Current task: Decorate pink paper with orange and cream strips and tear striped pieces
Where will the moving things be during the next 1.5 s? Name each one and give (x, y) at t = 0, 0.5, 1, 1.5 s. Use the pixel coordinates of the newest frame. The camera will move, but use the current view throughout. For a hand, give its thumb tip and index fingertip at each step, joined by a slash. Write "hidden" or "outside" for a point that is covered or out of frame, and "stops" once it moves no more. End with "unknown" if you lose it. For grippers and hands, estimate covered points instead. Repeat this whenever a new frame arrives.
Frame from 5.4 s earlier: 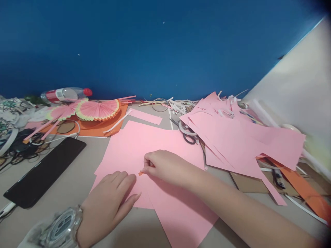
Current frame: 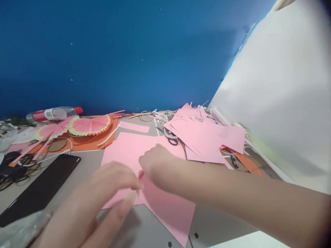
orange paper strip: (141, 175) (143, 171) stops
left hand: (131, 196)/(143, 182) (138, 224)/(137, 186) (131, 210)/(137, 186) (131, 211)/(137, 188)
right hand: (142, 168)/(148, 169) (148, 160)/(158, 164) (150, 156)/(159, 161) (147, 157)/(158, 159)

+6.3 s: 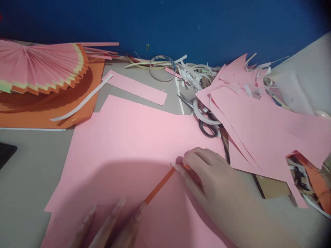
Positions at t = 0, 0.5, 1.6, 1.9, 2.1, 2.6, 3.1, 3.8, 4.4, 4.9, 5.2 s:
orange paper strip: (163, 182) (160, 183) (177, 169) (176, 170) (177, 169) (177, 166) (178, 164) (174, 178) (176, 168) (173, 166) (173, 166)
right hand: (181, 163)/(186, 172) (182, 162)/(182, 169) (188, 156)/(190, 161) (189, 156)/(193, 162) (188, 158)/(195, 165) (187, 155)/(192, 158) (197, 145)/(195, 152) (195, 161)/(197, 169) (186, 160)/(196, 165) (186, 158)/(194, 165) (185, 158)/(193, 164)

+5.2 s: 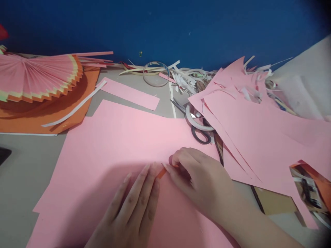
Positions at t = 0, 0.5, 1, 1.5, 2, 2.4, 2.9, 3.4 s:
left hand: (145, 214)/(157, 180) (154, 222)/(164, 190) (152, 220)/(162, 189) (154, 221)/(162, 192) (154, 221)/(163, 191) (155, 222)/(163, 192) (156, 223)/(162, 192) (151, 220)/(162, 191)
right hand: (175, 165)/(181, 172) (176, 165)/(182, 171) (174, 163)/(180, 170) (174, 162)/(176, 166) (175, 158)/(179, 164) (175, 155)/(176, 164) (174, 155)/(176, 163) (168, 158)/(175, 147)

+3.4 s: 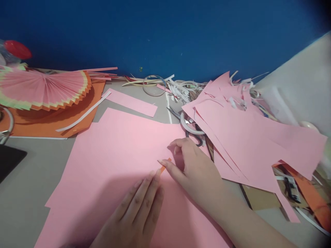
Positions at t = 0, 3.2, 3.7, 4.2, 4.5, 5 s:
orange paper strip: (162, 169) (153, 161) stops
left hand: (150, 216)/(160, 189) (167, 232)/(179, 221) (167, 232)/(179, 221) (175, 240)/(168, 201) outside/(178, 217) outside/(177, 217)

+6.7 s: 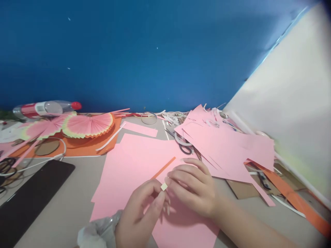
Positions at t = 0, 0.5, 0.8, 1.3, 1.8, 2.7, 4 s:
cream paper strip: (165, 185) (168, 167) (168, 163) (164, 160) (166, 159) (166, 166) (169, 165)
left hand: (164, 188)/(166, 203) (160, 183)/(163, 195) (158, 181)/(164, 184) (156, 178)/(163, 177) (156, 177)/(162, 175) (160, 183)/(168, 182) (161, 182)/(170, 180)
right hand: (172, 182)/(169, 185) (171, 185)/(165, 183) (171, 187)/(160, 180) (170, 183)/(158, 175) (170, 180)/(158, 173) (168, 186)/(161, 181) (172, 185)/(164, 181)

